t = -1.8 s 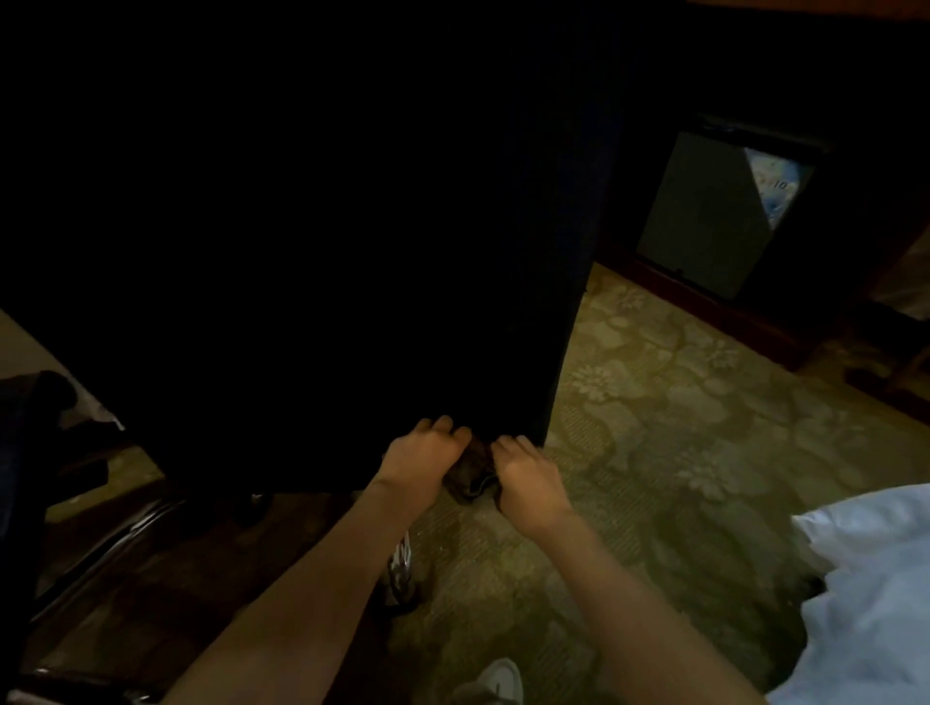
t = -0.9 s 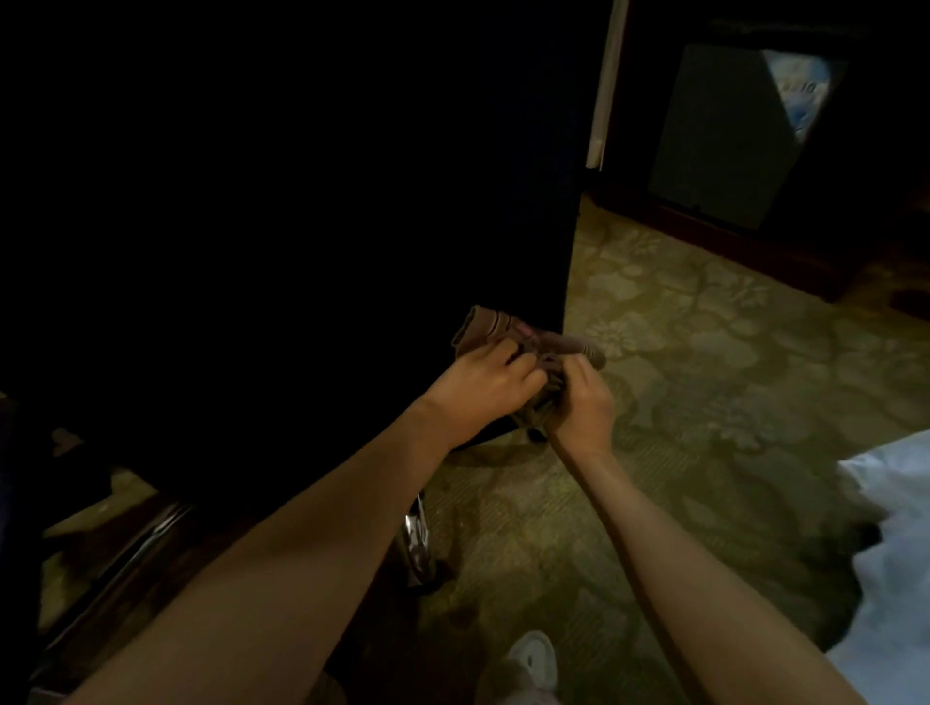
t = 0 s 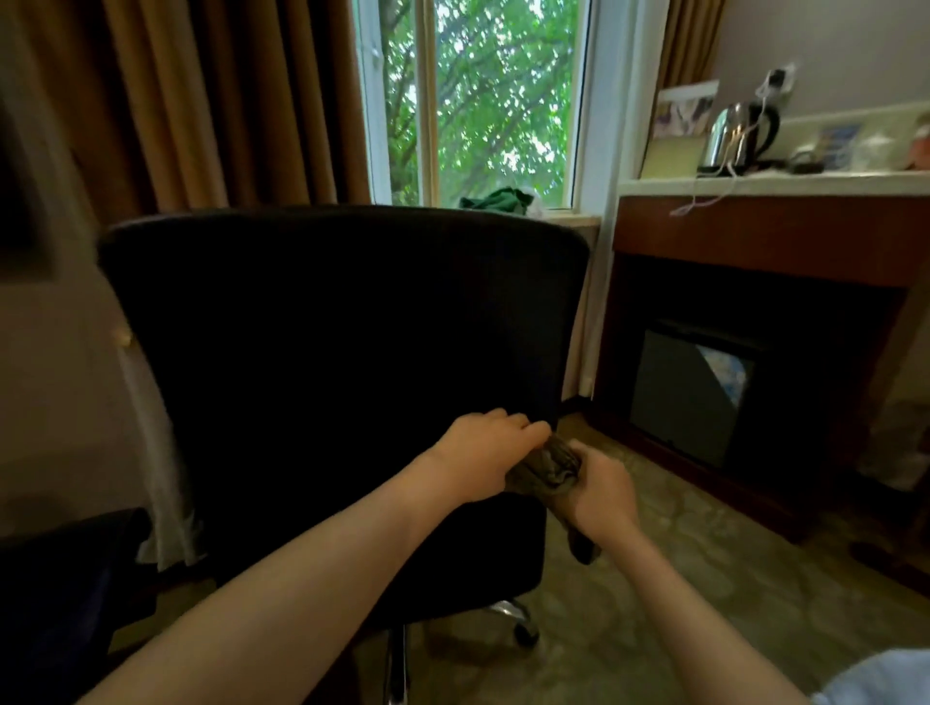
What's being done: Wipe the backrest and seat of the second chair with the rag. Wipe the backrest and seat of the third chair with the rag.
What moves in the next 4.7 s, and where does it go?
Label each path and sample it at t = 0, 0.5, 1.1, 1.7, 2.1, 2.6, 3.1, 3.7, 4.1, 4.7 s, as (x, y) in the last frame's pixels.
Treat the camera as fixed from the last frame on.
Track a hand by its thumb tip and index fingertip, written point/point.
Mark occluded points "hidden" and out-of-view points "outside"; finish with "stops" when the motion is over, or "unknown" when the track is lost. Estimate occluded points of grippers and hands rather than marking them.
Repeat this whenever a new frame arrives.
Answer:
gray-brown striped rag: (549, 472) (517, 453) (494, 415) (687, 284) (648, 208) (527, 221) (431, 227) (452, 234) (457, 239) (361, 178)
left hand: (518, 465)/(547, 425) (495, 397)/(500, 362) (454, 361)/(414, 334) (686, 211)/(646, 254) (601, 179)/(590, 169) (537, 211)/(533, 185) (489, 205)/(488, 170) (467, 215)/(440, 182) (444, 206)/(432, 179) (485, 250)/(434, 261)
right hand: (537, 476)/(544, 466) (512, 468)/(505, 436) (495, 353)/(487, 383) (726, 251)/(680, 253) (678, 178)/(647, 186) (524, 202)/(514, 215) (469, 229)/(461, 238) (451, 219)/(448, 257) (453, 213)/(438, 237) (377, 170)/(328, 166)

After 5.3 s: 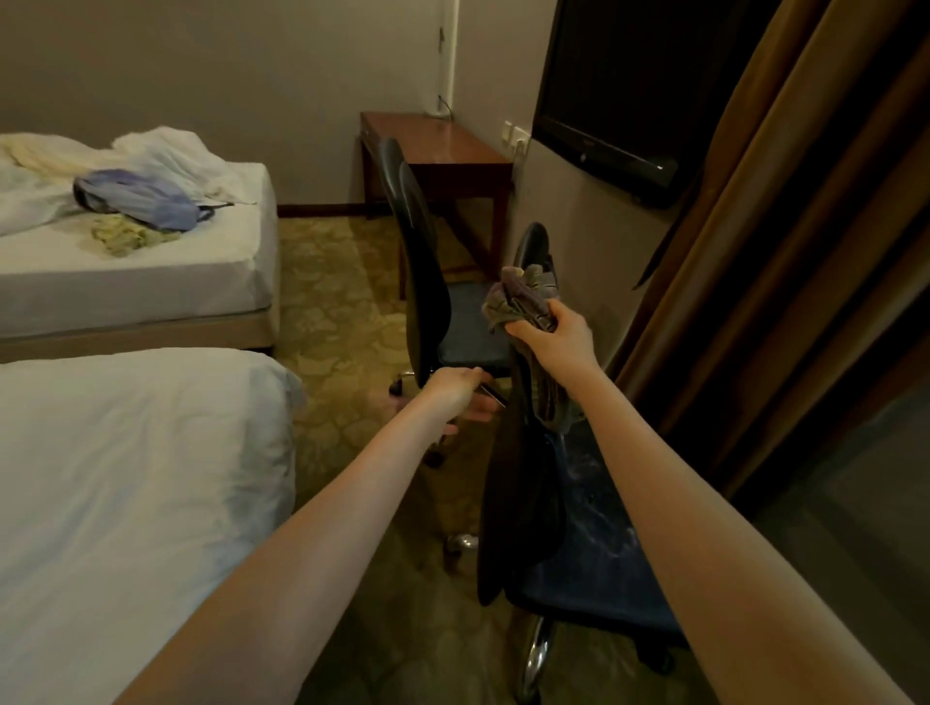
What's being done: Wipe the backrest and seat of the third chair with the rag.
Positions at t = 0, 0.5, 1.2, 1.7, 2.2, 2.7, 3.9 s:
gray-brown striped rag: (526, 313) (528, 382) (558, 316) (550, 311) (559, 385) (550, 394) (553, 404)
left hand: (481, 371)/(488, 375) (474, 399)/(488, 388) (511, 312)/(514, 329) (519, 299)/(509, 332) (518, 306)/(510, 338) (514, 309)/(502, 339) (517, 308)/(501, 332)
right hand: (509, 319)/(515, 307) (505, 399)/(521, 378) (544, 308)/(557, 300) (553, 274)/(560, 285) (552, 357)/(556, 352) (549, 353)/(556, 349) (541, 358)/(549, 358)

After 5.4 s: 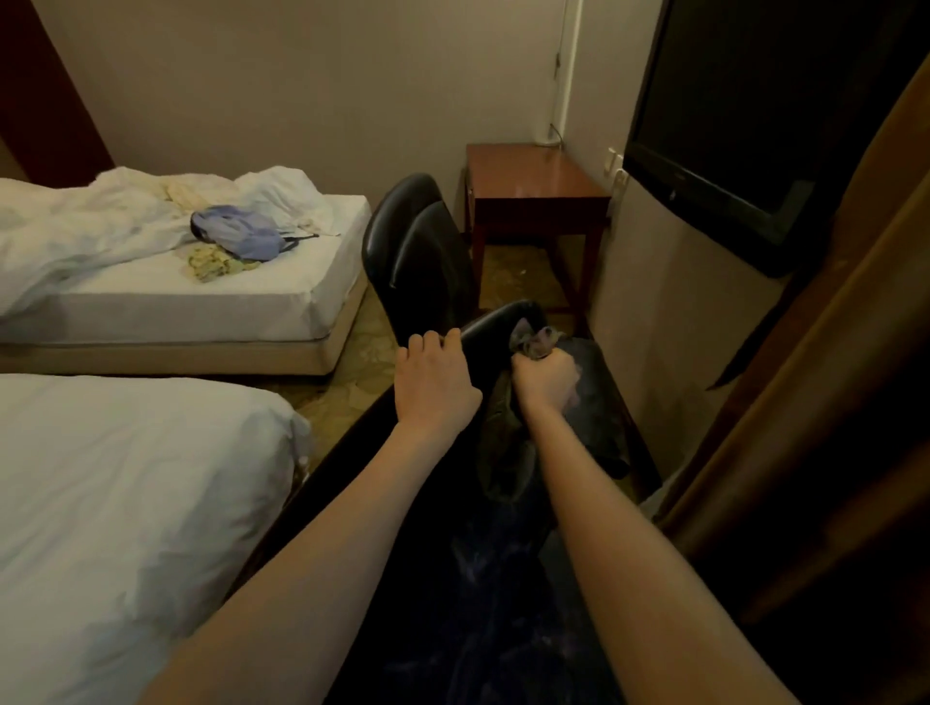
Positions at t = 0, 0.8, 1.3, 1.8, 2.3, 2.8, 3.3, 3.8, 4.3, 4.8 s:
gray-brown striped rag: (520, 390) (485, 308) (538, 364) (554, 391) (556, 410) (558, 384) (553, 425) (537, 405) (548, 481) (516, 476)
left hand: (468, 375)/(452, 318) (455, 372)/(446, 328) (452, 376)/(446, 326) (521, 329)/(505, 288) (515, 329)/(502, 288) (513, 330)/(501, 287) (511, 332)/(499, 291) (514, 352)/(516, 293) (485, 447)/(502, 403) (467, 484)/(503, 431)
right hand: (519, 356)/(520, 356) (464, 312)/(470, 300) (547, 329)/(575, 320) (553, 358)/(562, 354) (556, 390)/(559, 387) (547, 358)/(549, 353) (540, 417)/(558, 413) (523, 390)/(536, 390) (526, 475)/(542, 477) (506, 464)/(526, 456)

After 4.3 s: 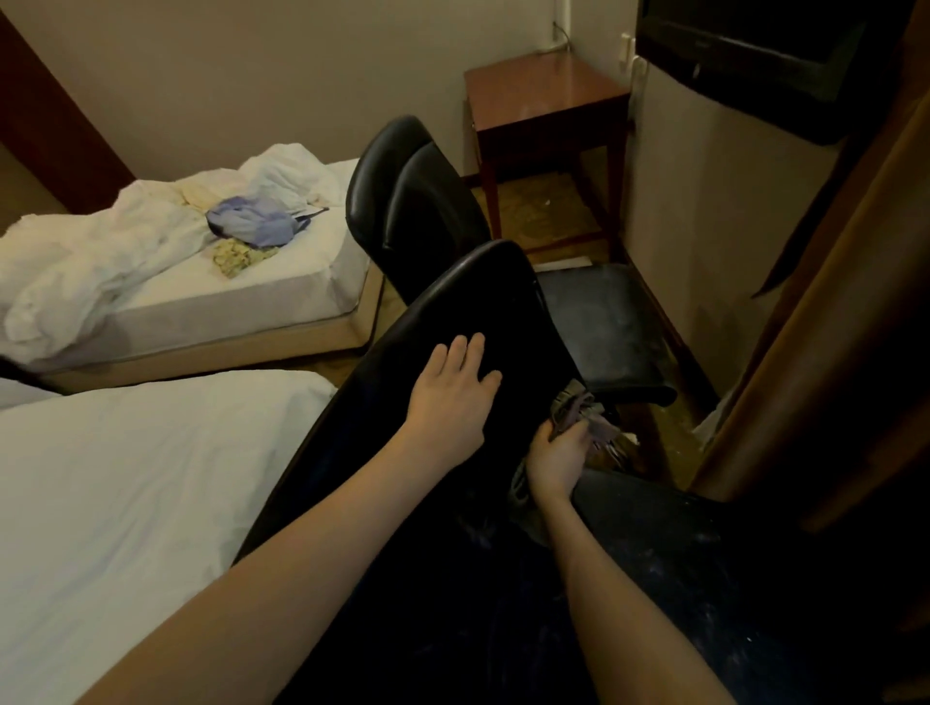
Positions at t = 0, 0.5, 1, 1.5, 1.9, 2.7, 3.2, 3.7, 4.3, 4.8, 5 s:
gray-brown striped rag: (570, 424) (528, 426) (511, 448) (488, 497) (412, 527) (356, 593) outside outside outside outside outside
left hand: (484, 402)/(499, 353) (464, 444)/(496, 383) (375, 484)/(396, 412) (343, 499)/(335, 418) (336, 506)/(331, 425) (217, 662)/(251, 608) (197, 692)/(242, 619) outside outside outside outside
right hand: (545, 422)/(564, 421) (513, 416)/(538, 404) (487, 448)/(529, 431) (469, 501)/(506, 483) (369, 541)/(404, 506) (312, 592)/(343, 551) outside outside outside outside/(292, 658) outside/(392, 680)

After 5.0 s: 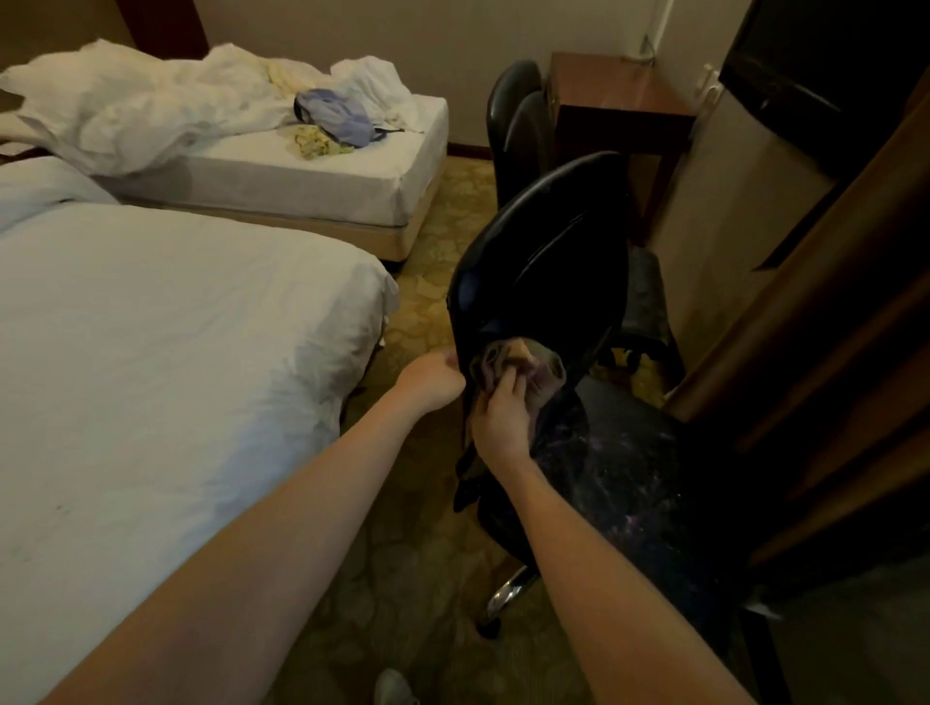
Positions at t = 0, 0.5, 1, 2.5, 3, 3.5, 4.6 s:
gray-brown striped rag: (519, 375) (537, 300) (545, 404) (585, 312) (576, 364) (572, 421) (596, 384)
left hand: (459, 375)/(465, 368) (464, 370)/(460, 364) (459, 395)/(465, 387) (559, 371)/(550, 353) (571, 351)/(567, 339) (574, 374)/(585, 356) (612, 361)/(603, 336)
right hand: (485, 389)/(511, 359) (513, 310)/(532, 285) (517, 410)/(546, 388) (573, 314)/(583, 298) (550, 368)/(567, 358) (580, 400)/(588, 401) (604, 363)/(600, 366)

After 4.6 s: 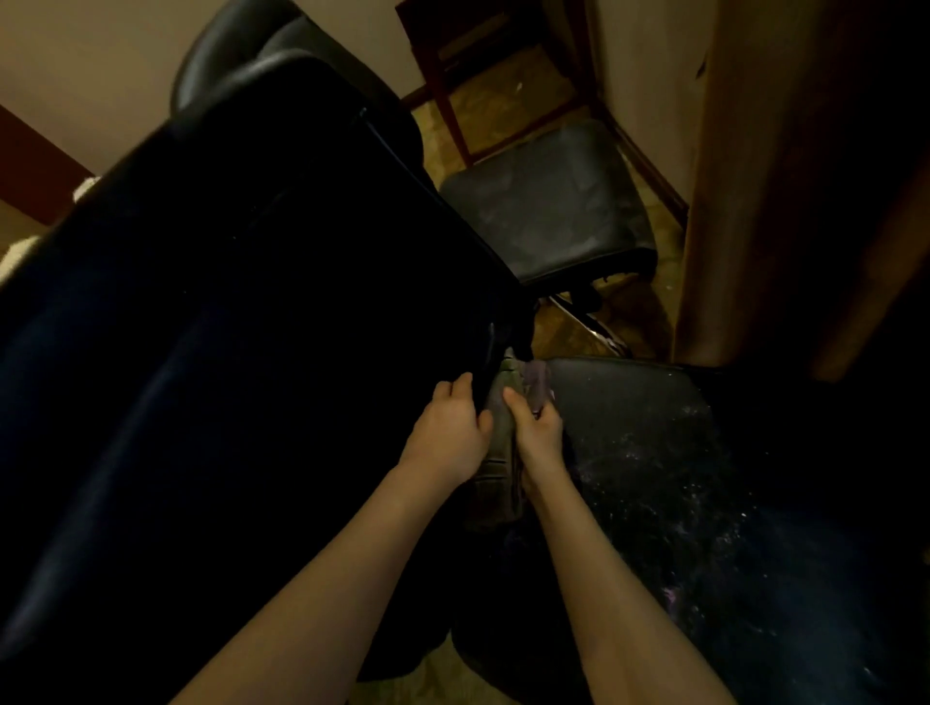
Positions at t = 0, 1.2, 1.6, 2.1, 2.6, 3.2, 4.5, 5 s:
gray-brown striped rag: (511, 422) (475, 324) (533, 375) (466, 257) (523, 366) (433, 504) (462, 565) (472, 559)
left hand: (488, 403)/(467, 360) (422, 389)/(428, 343) (459, 476)/(448, 418) (465, 426)/(450, 393) (485, 540)/(470, 505) (389, 661)/(354, 656) (372, 649)/(355, 654) (402, 659)/(368, 649)
right hand: (503, 389)/(512, 383) (456, 329)/(467, 297) (528, 343)/(533, 319) (451, 275)/(445, 239) (524, 347)/(527, 308) (429, 545)/(404, 521) (465, 578)/(447, 546) (471, 589)/(451, 579)

